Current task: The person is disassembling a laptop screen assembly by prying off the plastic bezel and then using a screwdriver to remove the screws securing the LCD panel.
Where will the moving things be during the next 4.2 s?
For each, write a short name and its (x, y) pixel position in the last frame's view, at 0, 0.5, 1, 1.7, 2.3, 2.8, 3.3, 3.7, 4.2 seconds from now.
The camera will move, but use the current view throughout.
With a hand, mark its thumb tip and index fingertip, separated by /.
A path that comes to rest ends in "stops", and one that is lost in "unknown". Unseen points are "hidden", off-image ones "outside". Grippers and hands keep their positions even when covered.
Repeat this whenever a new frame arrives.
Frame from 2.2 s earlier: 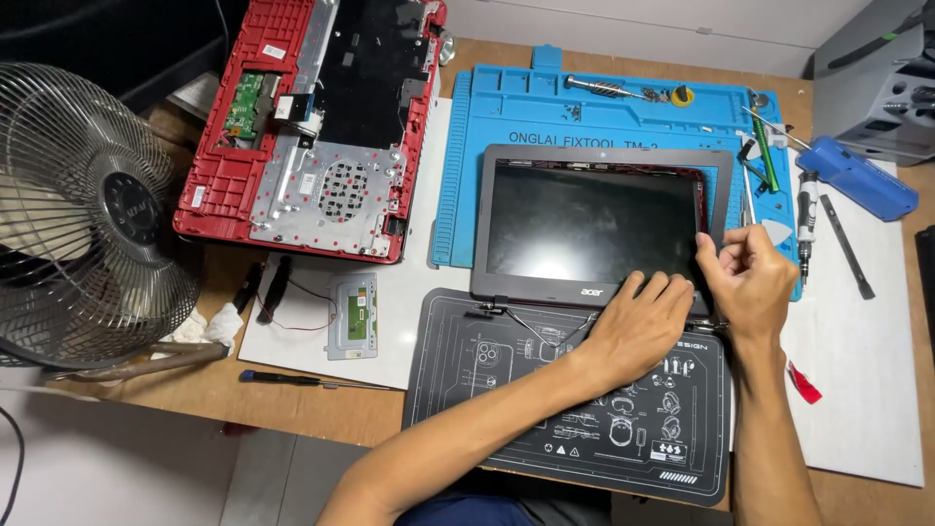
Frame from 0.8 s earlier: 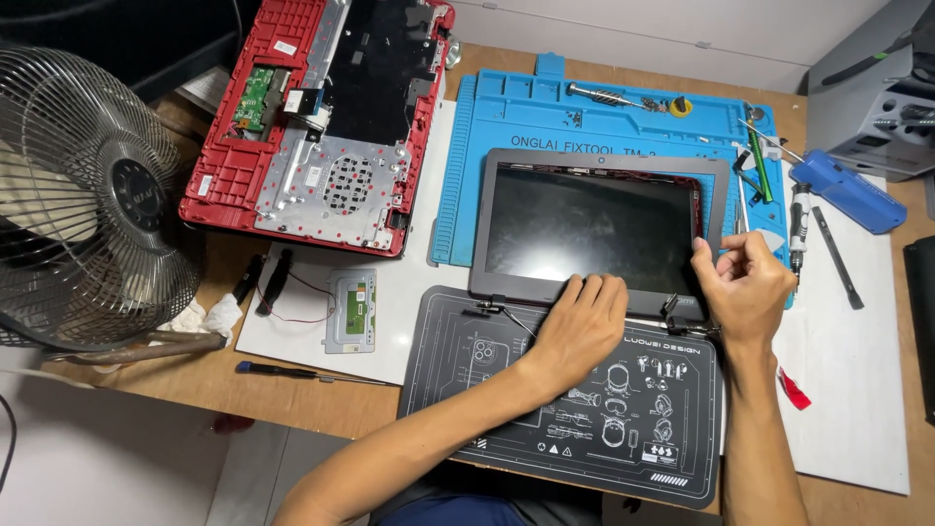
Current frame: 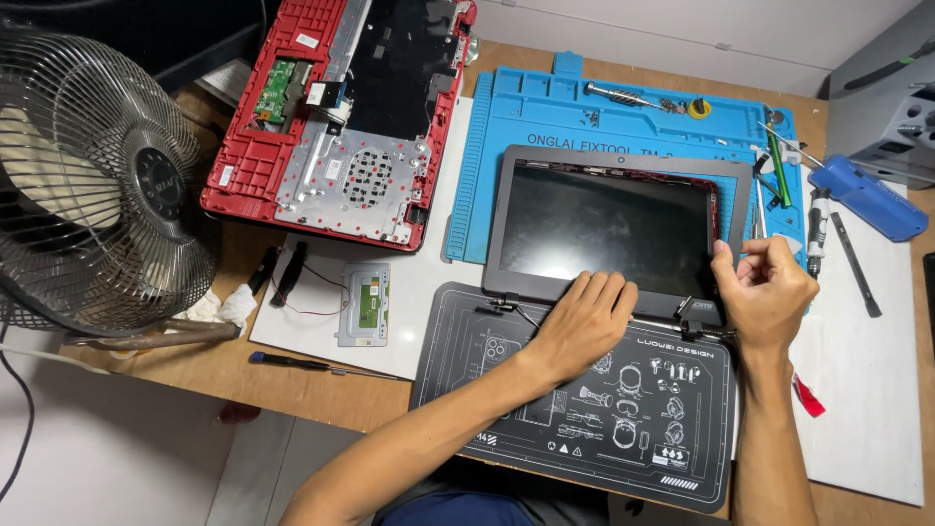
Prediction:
black plastic screen bezel: (617, 234) (617, 234) (618, 235) (620, 234) (624, 232) (624, 232) (625, 231) (637, 228) (625, 228)
left hand: (604, 294)/(620, 296) (602, 299)/(619, 284) (514, 315)/(555, 282) (523, 286)/(544, 292) (549, 301)/(544, 283) (501, 320)/(526, 269) (503, 305)/(518, 289) (502, 313)/(527, 286) (505, 309)/(521, 280)
right hand: (723, 245)/(742, 259) (725, 243)/(743, 258) (726, 244)/(744, 258) (729, 241)/(747, 257) (736, 240)/(755, 259) (736, 242)/(754, 258) (736, 241)/(757, 260) (745, 242)/(763, 260) (734, 239)/(748, 254)

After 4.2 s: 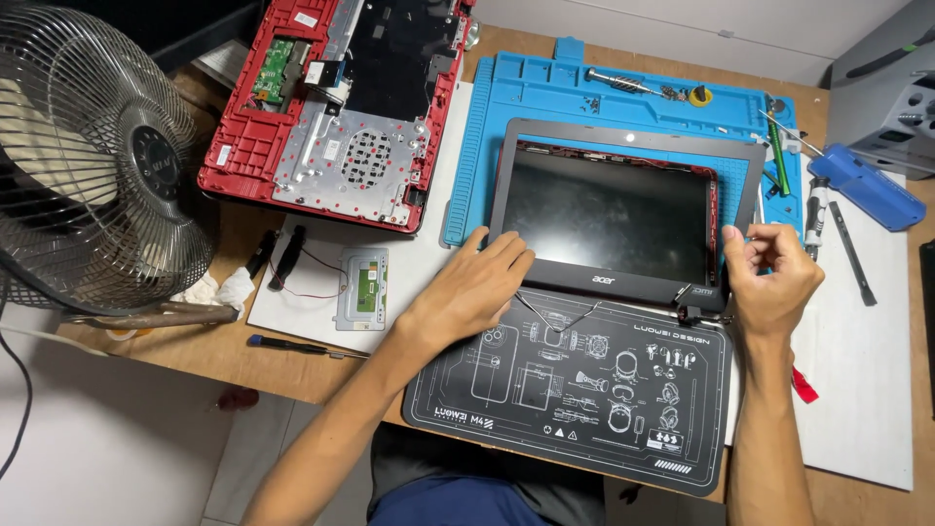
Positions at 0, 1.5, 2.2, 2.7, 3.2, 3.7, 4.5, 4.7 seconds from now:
left hand: (503, 295)/(520, 266) (532, 311)/(522, 308) (703, 323)/(705, 333) (703, 309)/(696, 324) (706, 312)/(701, 332) (704, 324)/(691, 347) (538, 263)/(534, 224) (515, 245)/(502, 204)
right hand: (732, 227)/(746, 242) (721, 232)/(733, 245) (717, 235)/(730, 233) (715, 236)/(729, 235) (714, 235)/(728, 236) (714, 235)/(729, 235) (731, 235)/(751, 220) (734, 234)/(759, 213)

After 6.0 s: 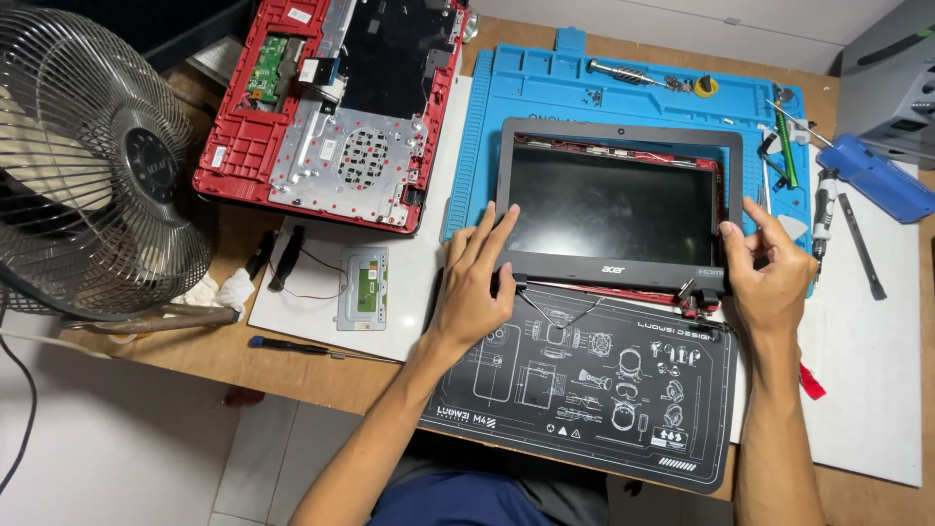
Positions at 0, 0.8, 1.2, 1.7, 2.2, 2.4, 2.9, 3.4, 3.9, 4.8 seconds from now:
black plastic screen bezel: (618, 205) (658, 184) (654, 182) (655, 183) (672, 194) (672, 195) (680, 203) (699, 259) (699, 261) (677, 276)
left hand: (506, 267)/(514, 210) (509, 261)/(524, 226) (506, 261)/(523, 228) (502, 261)/(523, 229) (502, 263)/(507, 238) (502, 263)/(507, 239) (502, 264)/(485, 239) (502, 263)/(505, 247) stops
right hand: (730, 225)/(746, 199) (765, 221)/(785, 195) (763, 222)/(783, 197) (763, 222)/(783, 197) (771, 223)/(798, 203) (773, 223)/(802, 202) (782, 225)/(812, 207) (792, 228)/(817, 223) stops

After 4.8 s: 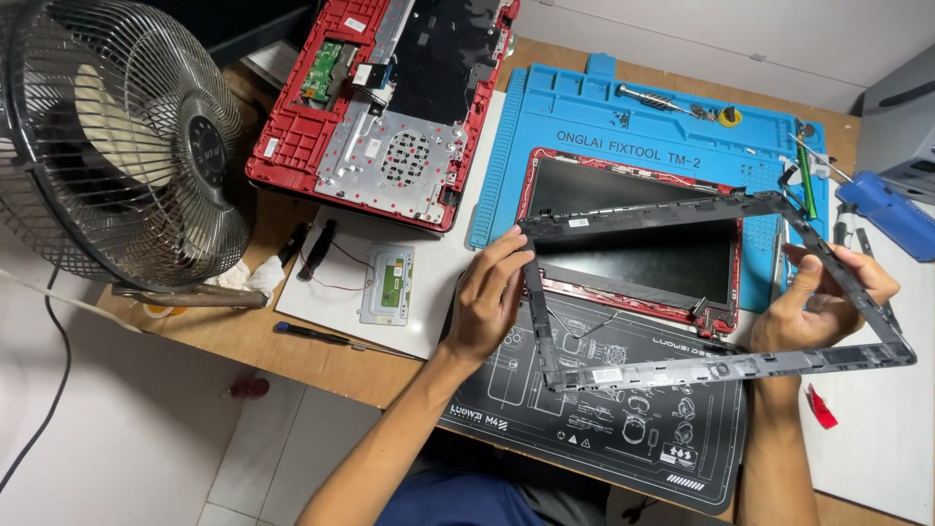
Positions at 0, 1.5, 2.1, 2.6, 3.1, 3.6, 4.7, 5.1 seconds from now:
black plastic screen bezel: (698, 292) (682, 283) (679, 284) (716, 245) (699, 294) (700, 285) (403, 90) (383, 84)
left hand: (519, 264)/(530, 256) (514, 265)/(517, 256) (512, 265)/(515, 257) (523, 279)/(522, 267) (511, 278)/(510, 266) (510, 298)/(527, 298) (294, 194)/(306, 197) (291, 184)/(292, 180)
right hand: (817, 254)/(837, 255) (807, 251)/(828, 254) (802, 251)/(823, 245) (819, 264)/(825, 270) (873, 303)/(873, 274) (905, 276)/(916, 272) outside outside

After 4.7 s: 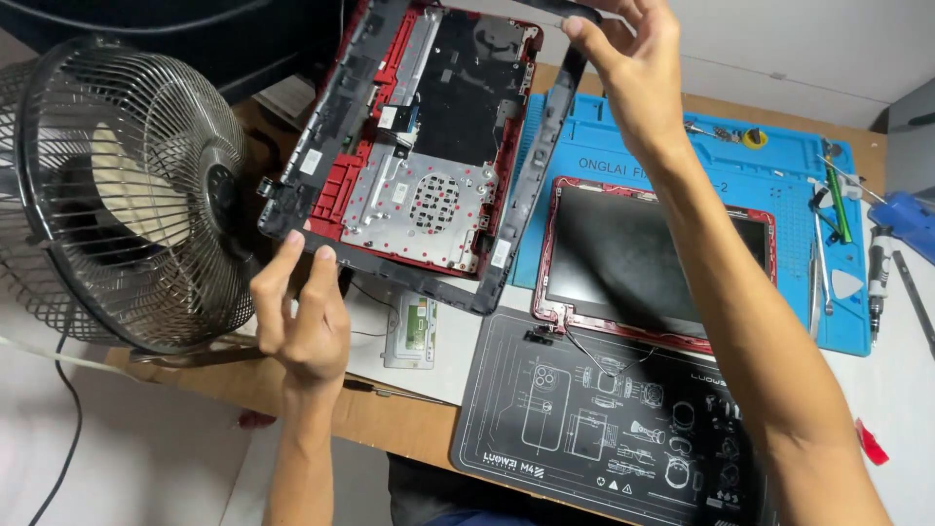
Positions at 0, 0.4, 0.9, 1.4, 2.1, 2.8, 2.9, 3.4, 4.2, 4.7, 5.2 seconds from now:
black plastic screen bezel: (428, 139) (403, 129) (397, 136) stops
left hand: (315, 251)/(328, 254) (310, 238)/(312, 235) (330, 262)/(319, 238) (580, 343)/(578, 317) (605, 317)/(606, 299) (588, 306)/(592, 296) (588, 305)/(591, 295) (587, 303)/(590, 297) (582, 305)/(588, 298) stops
right hand: (571, 23)/outside (511, 18)/(520, 15) (594, 124)/(596, 93) (613, 305)/(593, 297) (617, 310)/(615, 309) (893, 285)/(883, 278) (924, 291)/(912, 282) (843, 286)/(831, 278) (822, 286)/(809, 277) (813, 285)/(802, 277) (813, 269)/(801, 262)

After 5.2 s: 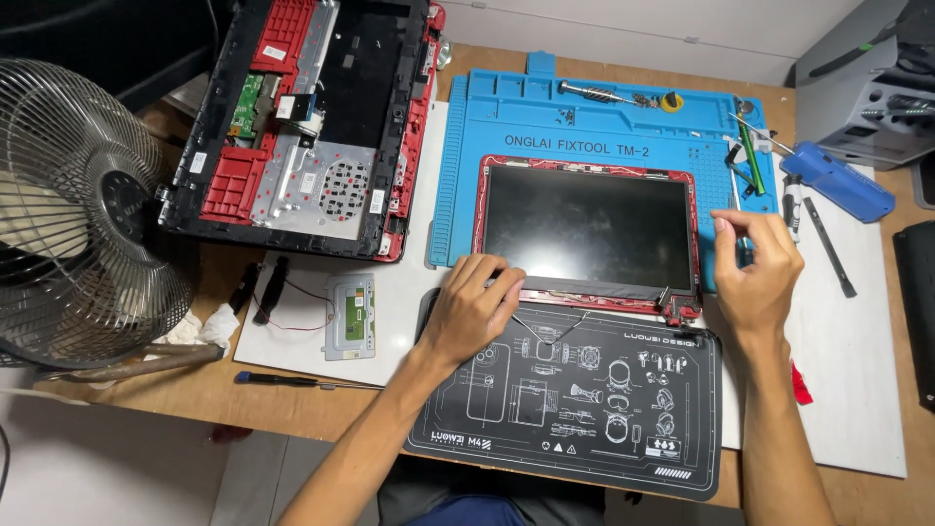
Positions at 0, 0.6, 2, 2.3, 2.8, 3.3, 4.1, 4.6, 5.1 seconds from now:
silver precision screwdriver: (592, 92) (588, 90) (535, 243) (519, 256) (505, 271) (492, 280) (498, 272) stops
left hand: (516, 282)/(520, 277) (513, 278)/(516, 275) (455, 263)/(486, 242) (455, 258)/(486, 241) (461, 257)/(490, 248) stops
right hand: (726, 222)/(715, 216) (619, 101)/(604, 85) (523, 262)/(528, 231) (506, 277)/(539, 233) (497, 286)/(512, 256) (485, 300)/(493, 279) (497, 291)/(504, 268) stops

